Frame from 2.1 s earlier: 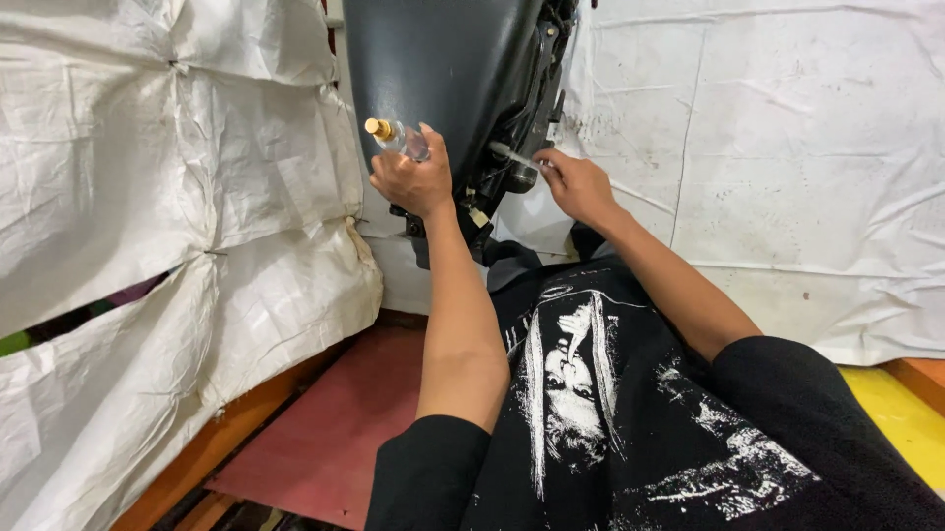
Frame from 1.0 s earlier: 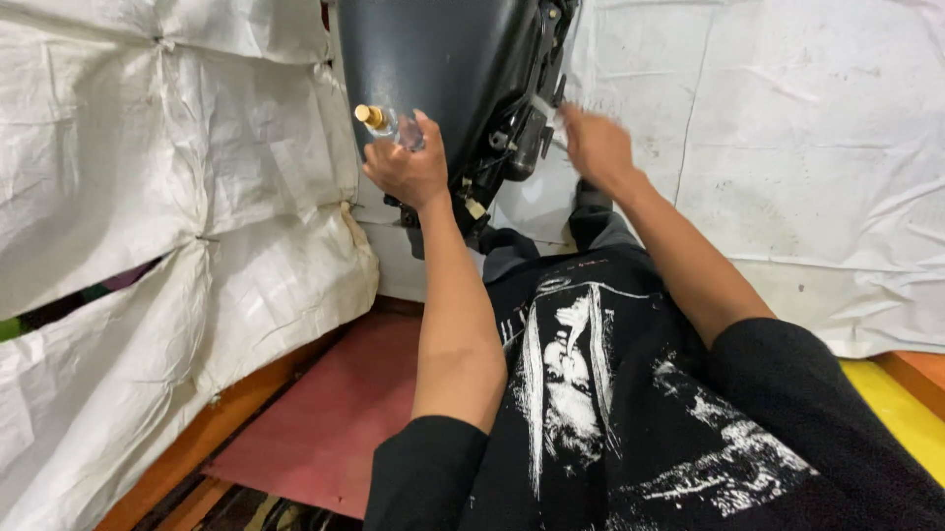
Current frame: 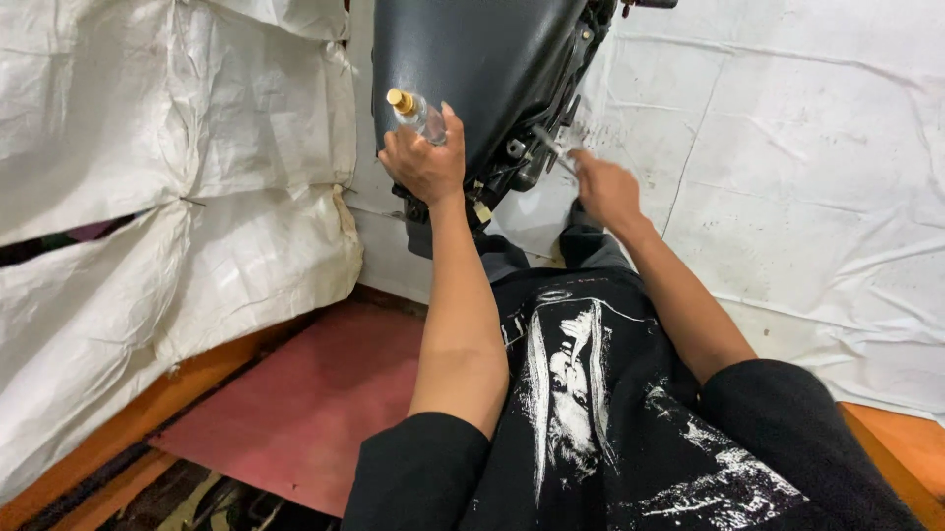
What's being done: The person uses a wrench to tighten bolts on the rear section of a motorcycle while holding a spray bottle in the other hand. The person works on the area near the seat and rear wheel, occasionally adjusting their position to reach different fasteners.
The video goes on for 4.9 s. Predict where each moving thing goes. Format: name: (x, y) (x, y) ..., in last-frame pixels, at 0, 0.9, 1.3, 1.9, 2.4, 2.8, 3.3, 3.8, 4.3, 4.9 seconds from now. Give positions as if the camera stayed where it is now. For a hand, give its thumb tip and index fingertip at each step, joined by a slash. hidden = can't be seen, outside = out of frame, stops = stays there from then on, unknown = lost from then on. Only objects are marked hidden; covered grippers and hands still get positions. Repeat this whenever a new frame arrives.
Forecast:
clear spray bottle with gold cap: (419, 115) (419, 116) (420, 118) (423, 116) (441, 118) stops
slim silvery wrench tool: (557, 150) (524, 184) (525, 180) (538, 174) (509, 187) (507, 189) (503, 187) (499, 195) (507, 187) (506, 188)
left hand: (444, 110)/(426, 125) (442, 110)/(423, 118) (443, 110)/(426, 124) (447, 109)/(422, 124) (464, 112)/(433, 115) (471, 116)/(437, 111) (471, 121)/(442, 121) (474, 112)/(456, 128) stops
right hand: (578, 162)/(572, 155) (545, 191)/(547, 185) (549, 188)/(550, 186) (555, 180)/(555, 179) (522, 196)/(515, 198) (510, 207)/(502, 207) (503, 205)/(494, 206) (496, 217)/(486, 219) (505, 206)/(493, 207) (502, 210)/(489, 212)

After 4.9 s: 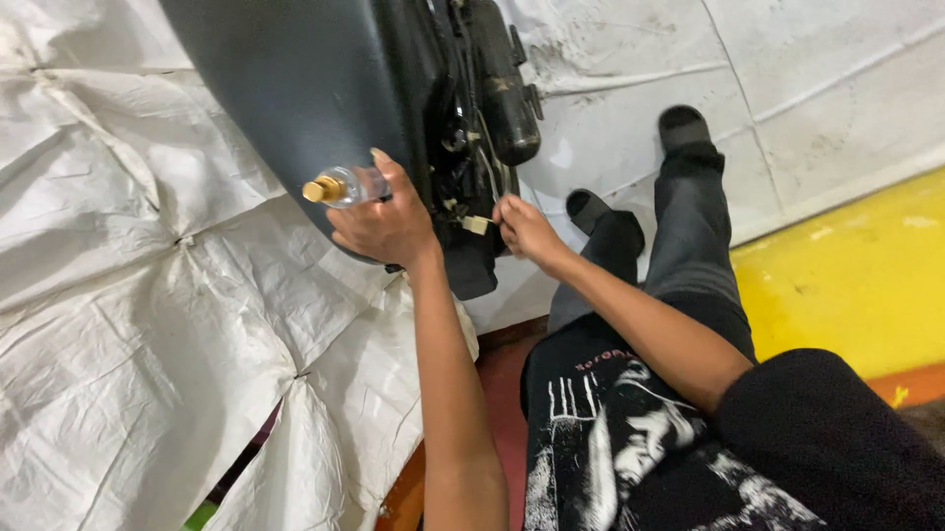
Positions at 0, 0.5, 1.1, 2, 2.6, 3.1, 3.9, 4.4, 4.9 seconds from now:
slim silvery wrench tool: (492, 183) (493, 195) (474, 26) (475, 107) (469, 121) (470, 99) (447, 51) (449, 38) (443, 34)
right hand: (505, 205)/(495, 218) (509, 221)/(497, 231) (498, 37)/(496, 54) (502, 110)/(504, 110) (501, 116)/(505, 119) (499, 92)/(504, 95) (471, 52)/(473, 62) (470, 33)/(478, 51) (464, 48)/(467, 64)

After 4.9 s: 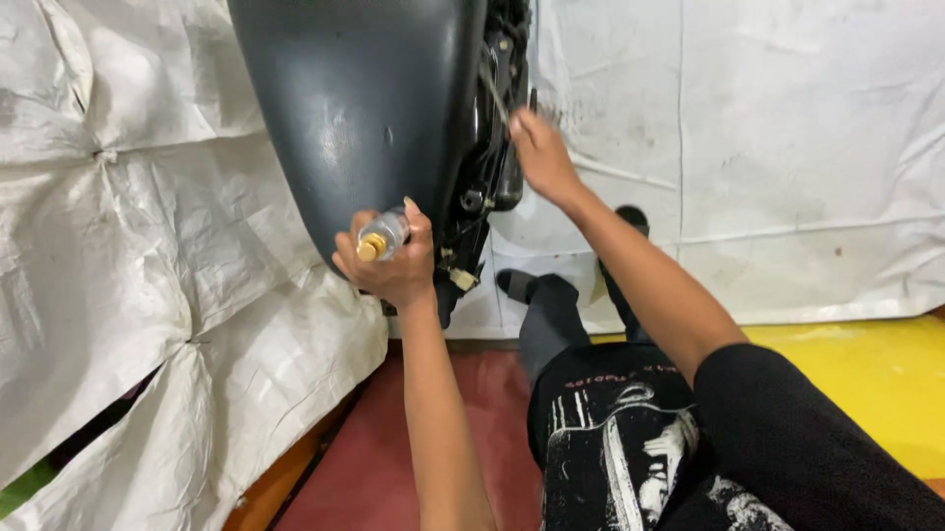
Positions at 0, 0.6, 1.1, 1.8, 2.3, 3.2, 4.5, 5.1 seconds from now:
slim silvery wrench tool: (499, 102) (509, 80) (514, 74) (526, 78) (524, 85) (516, 134) (515, 185) (496, 199)
left hand: (410, 199)/(386, 225) (403, 203)/(386, 224) (402, 203)/(388, 224) (404, 206)/(392, 226) (402, 202)/(391, 224) (413, 201)/(388, 218) (421, 217)/(380, 224) (411, 215)/(376, 225)
right hand: (513, 123)/(509, 134) (523, 104)/(516, 122) (538, 96)/(532, 110) (552, 97)/(558, 103) (551, 102)/(552, 115) (530, 160)/(526, 167) (538, 196)/(541, 202) (514, 205)/(520, 207)

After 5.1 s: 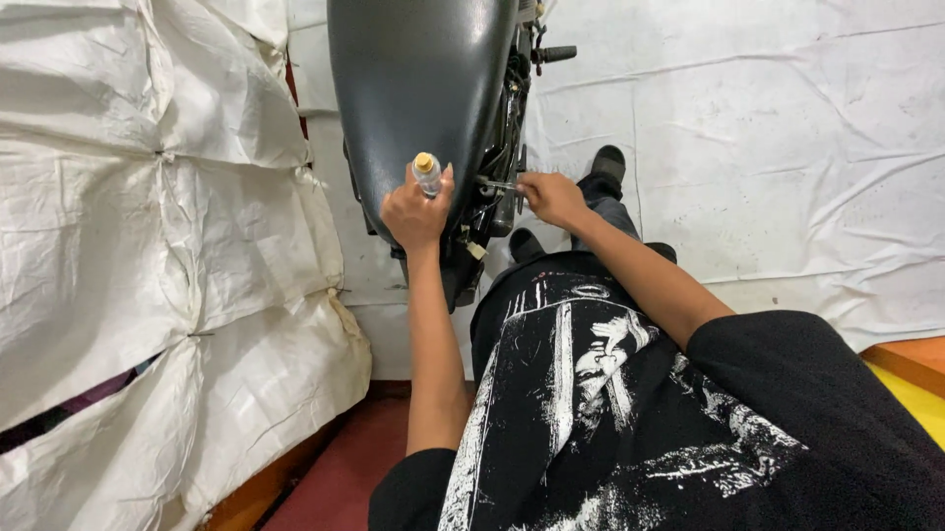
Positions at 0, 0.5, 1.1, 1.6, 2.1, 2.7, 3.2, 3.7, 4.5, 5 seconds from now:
slim silvery wrench tool: (503, 184) (509, 175) (509, 176) (512, 172) (526, 157) (515, 144) (504, 161) (508, 154) (505, 160) (498, 174)
right hand: (517, 188)/(520, 193) (529, 179)/(527, 178) (530, 181)/(529, 183) (536, 176)/(533, 173) (548, 169)/(544, 174) (531, 162)/(529, 165) (511, 177)/(512, 180) (514, 161)/(512, 167) (514, 174)/(513, 179) (508, 180)/(505, 197)

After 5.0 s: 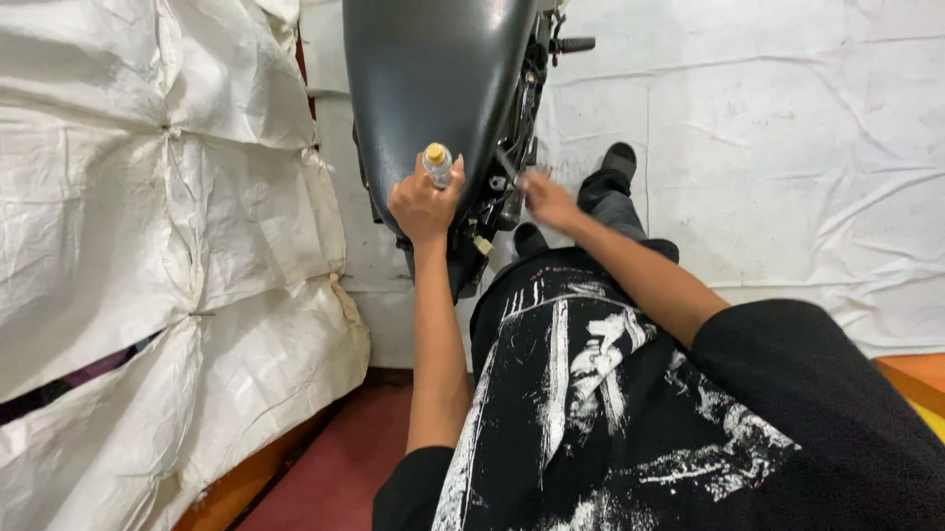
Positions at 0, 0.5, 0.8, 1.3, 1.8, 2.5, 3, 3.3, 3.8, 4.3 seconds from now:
clear spray bottle with gold cap: (439, 165) (436, 168) (437, 168) (437, 168) (434, 169) (431, 171) (428, 171) (430, 177) (426, 185) (481, 160)
slim silvery wrench tool: (511, 168) (522, 149) (526, 149) (528, 143) (521, 151) (538, 105) (546, 101) (547, 110) (550, 78) (557, 86)
left hand: (458, 159)/(432, 170) (460, 160)/(432, 172) (459, 160)/(433, 174) (458, 161)/(434, 170) (457, 161)/(433, 172) (454, 155)/(423, 147) (466, 144)/(431, 160) (460, 147)/(424, 146) (459, 158)/(420, 156) (526, 137)/(514, 130)
right hand: (522, 175)/(517, 193) (532, 166)/(525, 178) (528, 171)/(527, 181) (537, 163)/(529, 174) (526, 170)/(518, 180) (549, 113)/(544, 125) (558, 116)/(558, 130) (562, 123)/(563, 143) (563, 80)/(567, 97) (574, 91)/(577, 108)

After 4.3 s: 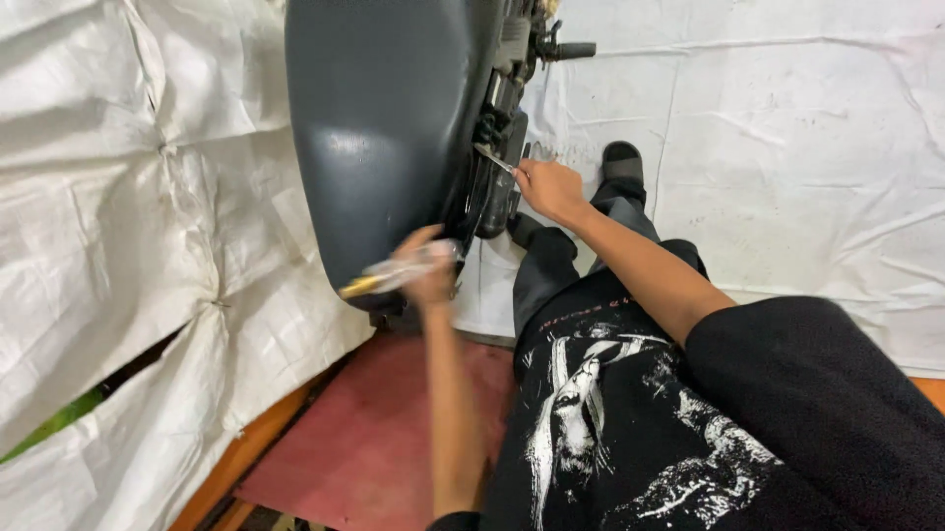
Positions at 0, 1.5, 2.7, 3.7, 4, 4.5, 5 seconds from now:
clear spray bottle with gold cap: (402, 270) (382, 229) (378, 209) (378, 211) (375, 211) (370, 208) (369, 192)
slim silvery wrench tool: (501, 162) (499, 152) (508, 166) (500, 203) (501, 191) (503, 181) (491, 200)
left hand: (447, 246)/(440, 232) (414, 184)/(398, 180) (404, 174)/(368, 167) (403, 177)/(367, 171) (401, 178)/(365, 171) (398, 179)/(362, 174) (391, 180)/(361, 170)
right hand: (516, 172)/(523, 183) (515, 163)/(517, 184) (525, 174)/(536, 189) (520, 209)/(519, 210) (521, 196)/(527, 200) (521, 189)/(525, 193) (508, 207)/(509, 209)

